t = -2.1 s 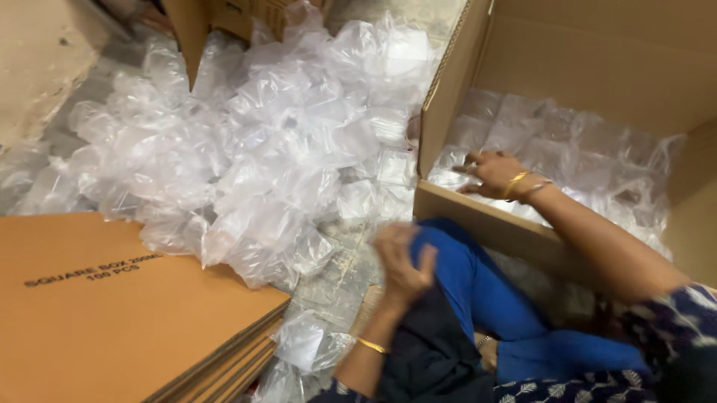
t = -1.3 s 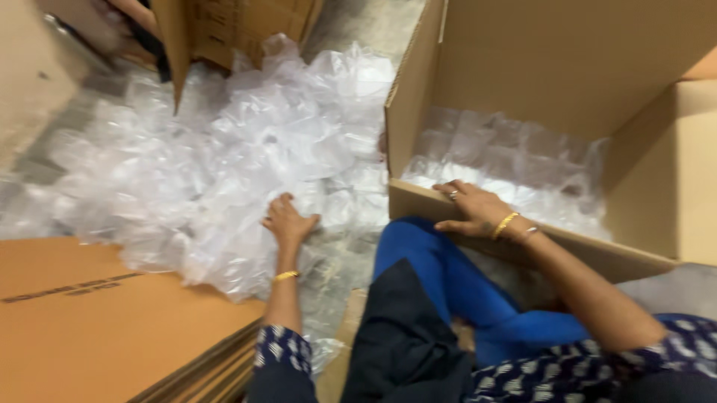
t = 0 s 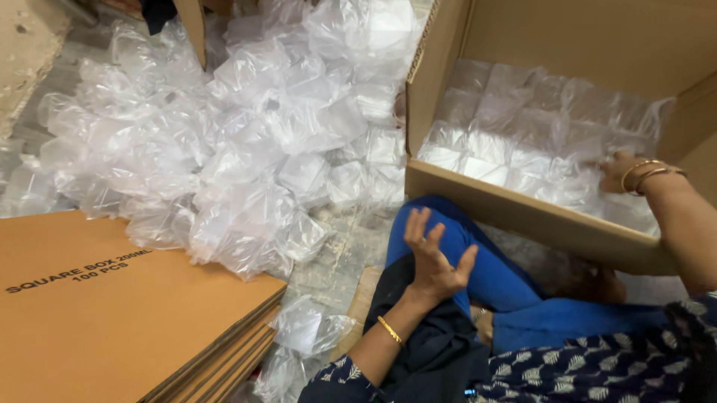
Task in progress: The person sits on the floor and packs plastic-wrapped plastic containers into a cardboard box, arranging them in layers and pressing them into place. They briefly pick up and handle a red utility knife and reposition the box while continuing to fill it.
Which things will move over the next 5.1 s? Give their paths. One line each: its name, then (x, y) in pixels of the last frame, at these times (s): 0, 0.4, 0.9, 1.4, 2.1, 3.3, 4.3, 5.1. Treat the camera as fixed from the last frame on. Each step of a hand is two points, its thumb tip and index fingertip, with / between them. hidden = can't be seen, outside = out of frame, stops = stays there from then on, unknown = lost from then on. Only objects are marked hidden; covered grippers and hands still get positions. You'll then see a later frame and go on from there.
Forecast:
large open cardboard box: (555, 118) (561, 102) (562, 96) (575, 93) (562, 98) (554, 105) (564, 116) (562, 97)
plastic-wrapped clear square container: (622, 196) (638, 183) stops
plastic-wrapped clear square container: hidden hidden (365, 181) (365, 181) (360, 186) (345, 190) (559, 171) (584, 163)
left hand: (474, 247)/(443, 223) (449, 221)/(404, 196) (385, 214)/(357, 184) (405, 195)/(380, 151) (379, 224)/(374, 177) (331, 213)/(316, 157) (510, 189)/(535, 135) (337, 139)/(311, 137)
right hand: (601, 187)/(576, 160) (512, 216)/(519, 192) (500, 210)/(512, 192) (496, 213)/(510, 195) (495, 218)/(496, 190) (489, 214)/(496, 179) (504, 225)/(512, 194) (504, 221)/(513, 187)

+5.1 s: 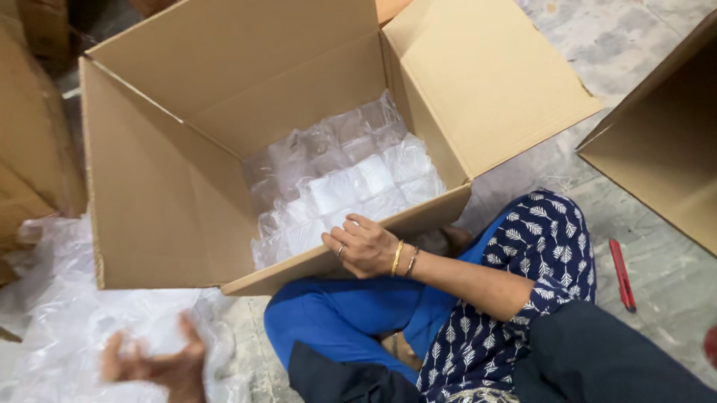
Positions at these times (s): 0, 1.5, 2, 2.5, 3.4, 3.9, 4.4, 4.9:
large open cardboard box: (314, 146) (314, 144) (309, 160) (317, 167) (312, 163) (312, 159) (322, 162) (318, 154)
plastic-wrapped clear square container: hidden hidden (250, 362) (233, 357) hidden hidden hidden hidden
plastic-wrapped clear square container: hidden hidden hidden hidden (235, 337) (237, 326) (256, 202) (302, 196)
left hand: (169, 309)/(131, 336) (278, 354)/(239, 342) (294, 363)/(257, 344) (234, 362)/(208, 371) (268, 336)/(222, 319) (261, 325)/(214, 321) (269, 213)/(236, 180) (316, 209)/(318, 163)
right hand: (344, 258)/(324, 234) (346, 253)/(329, 228) (350, 241)/(335, 216) (350, 239)/(336, 212) (350, 232)/(340, 208) (348, 239)/(333, 214) (343, 253)/(328, 228) (341, 258)/(324, 235)

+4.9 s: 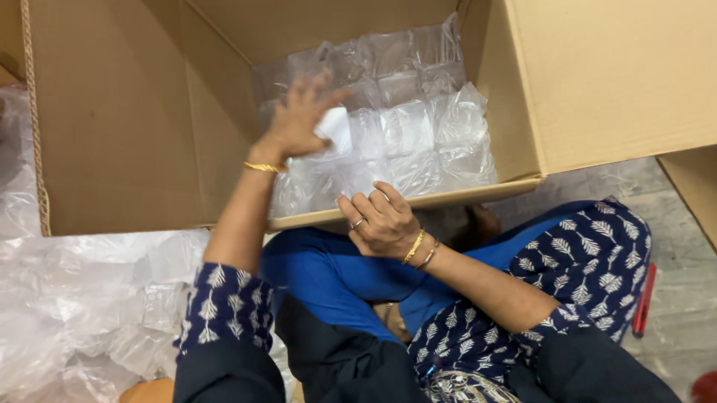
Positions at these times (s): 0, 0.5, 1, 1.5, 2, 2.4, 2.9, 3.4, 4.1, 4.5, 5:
large open cardboard box: (353, 95) (343, 96) (348, 85) (343, 74) (341, 87) (337, 96) (322, 147) stops
plastic-wrapped clear square container: (319, 134) (315, 140) (312, 141) (305, 159) stops
plastic-wrapped clear square container: hidden hidden hidden hidden (230, 315) (226, 308) (223, 271) (275, 104) hidden hidden hidden
clear plastic bag: hidden hidden hidden hidden hidden hidden (299, 249) (337, 264) (564, 203) (563, 235) (368, 301)
clear square plastic container: hidden hidden hidden hidden hidden hidden (215, 308) (215, 308) (215, 308) (219, 309) (243, 336)
left hand: (331, 151)/(344, 96) (279, 169)/(294, 111) (319, 178)/(314, 113) (299, 149)/(287, 108) (248, 277)/(204, 258) (284, 302)/(244, 281) (317, 297)/(268, 290) (197, 330)/(177, 329) (236, 314)/(191, 315) (250, 305)/(199, 304) (290, 332)/(235, 333)
right hand: (354, 222)/(341, 195) (354, 221)/(341, 194) (354, 217)/(342, 189) (359, 207)/(347, 175) (368, 184)/(366, 156) (373, 198)/(375, 179) (285, 300)/(237, 254) (285, 113)/(281, 72) (488, 280)/(461, 232) (517, 228)/(515, 216) outside

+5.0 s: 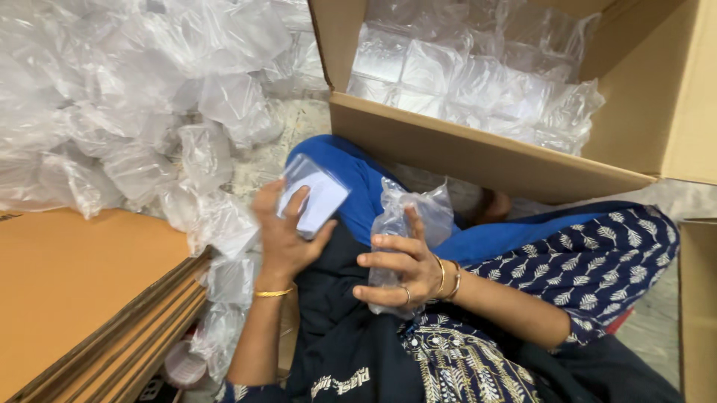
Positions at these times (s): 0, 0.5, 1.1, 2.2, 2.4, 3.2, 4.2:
clear plastic bag: (409, 229) (417, 225) (398, 247) (359, 222) (370, 210) (333, 241) outside
clear square plastic container: (313, 195) (321, 184) (321, 184) (321, 184) (321, 184) (331, 248) outside
left hand: (325, 223)/(290, 193) (393, 275)/(378, 260) (375, 261)/(361, 249) (312, 218)/(299, 211) (325, 213)/(321, 210) (308, 208)/(318, 202) (340, 181)/(320, 163)
right hand: (368, 291)/(358, 292) (419, 188)/(411, 188) (397, 217)/(393, 202) (363, 171)/(362, 169) (365, 155)/(364, 155) (345, 169)/(345, 173) outside

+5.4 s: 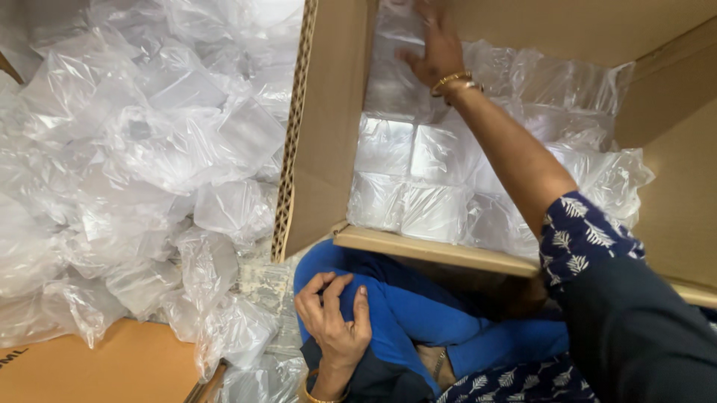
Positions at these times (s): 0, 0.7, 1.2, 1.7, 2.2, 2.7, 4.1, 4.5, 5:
plastic-wrapped clear square container: (241, 332) (241, 332) (241, 332) (220, 298) (283, 347) (500, 13) (449, 97) stops
plastic-wrapped clear square container: (208, 263) (208, 263) (208, 263) (208, 263) (208, 263) (208, 263) (241, 318) (463, 166) (470, 37)
left hand: (361, 289)/(347, 277) (362, 287)/(349, 276) (302, 270)/(282, 262) (267, 284)/(216, 274) (328, 311)/(259, 352) (365, 299)/(326, 288) (291, 289)/(209, 306) (356, 305)/(283, 312) (355, 290)/(309, 276)
right hand: (401, 48)/(419, 16) (371, 76)/(380, 20) (375, 147)/(378, 95) (423, 244)/(402, 192) outside/(323, 309) (510, 17)/outside (385, 345)/(358, 264) (476, 167)/(514, 95) (462, 33)/outside

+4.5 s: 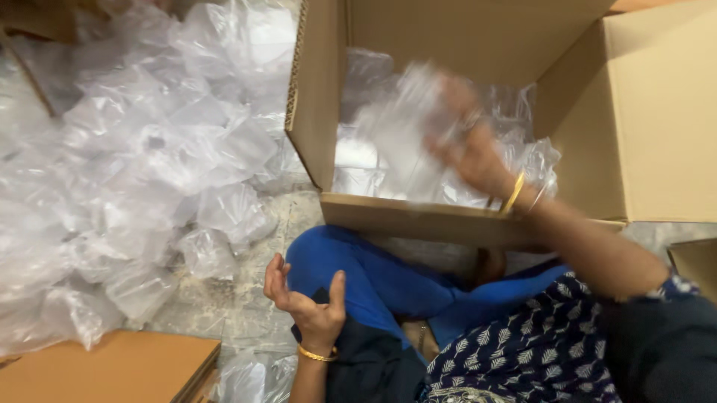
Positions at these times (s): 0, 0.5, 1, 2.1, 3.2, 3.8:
plastic-wrapped clear square container: (409, 129) (418, 75) (408, 80) (409, 74) stops
plastic-wrapped clear square container: (207, 254) (207, 254) (207, 254) (359, 241) (448, 112) (448, 112)
plastic-wrapped clear square container: (233, 213) (233, 213) (233, 213) (233, 213) (378, 222) (450, 84)
left hand: (342, 271)/(281, 268) (341, 269)/(300, 251) (348, 262)/(322, 242) (356, 274)/(303, 234) (411, 251)/(381, 238) (431, 222)/(412, 191)
right hand: (423, 141)/(435, 82) (411, 73)/(444, 43) (397, 97)/(403, 67) (392, 263)/(378, 194) (405, 247)/(384, 183) (440, 90)/(473, 69)

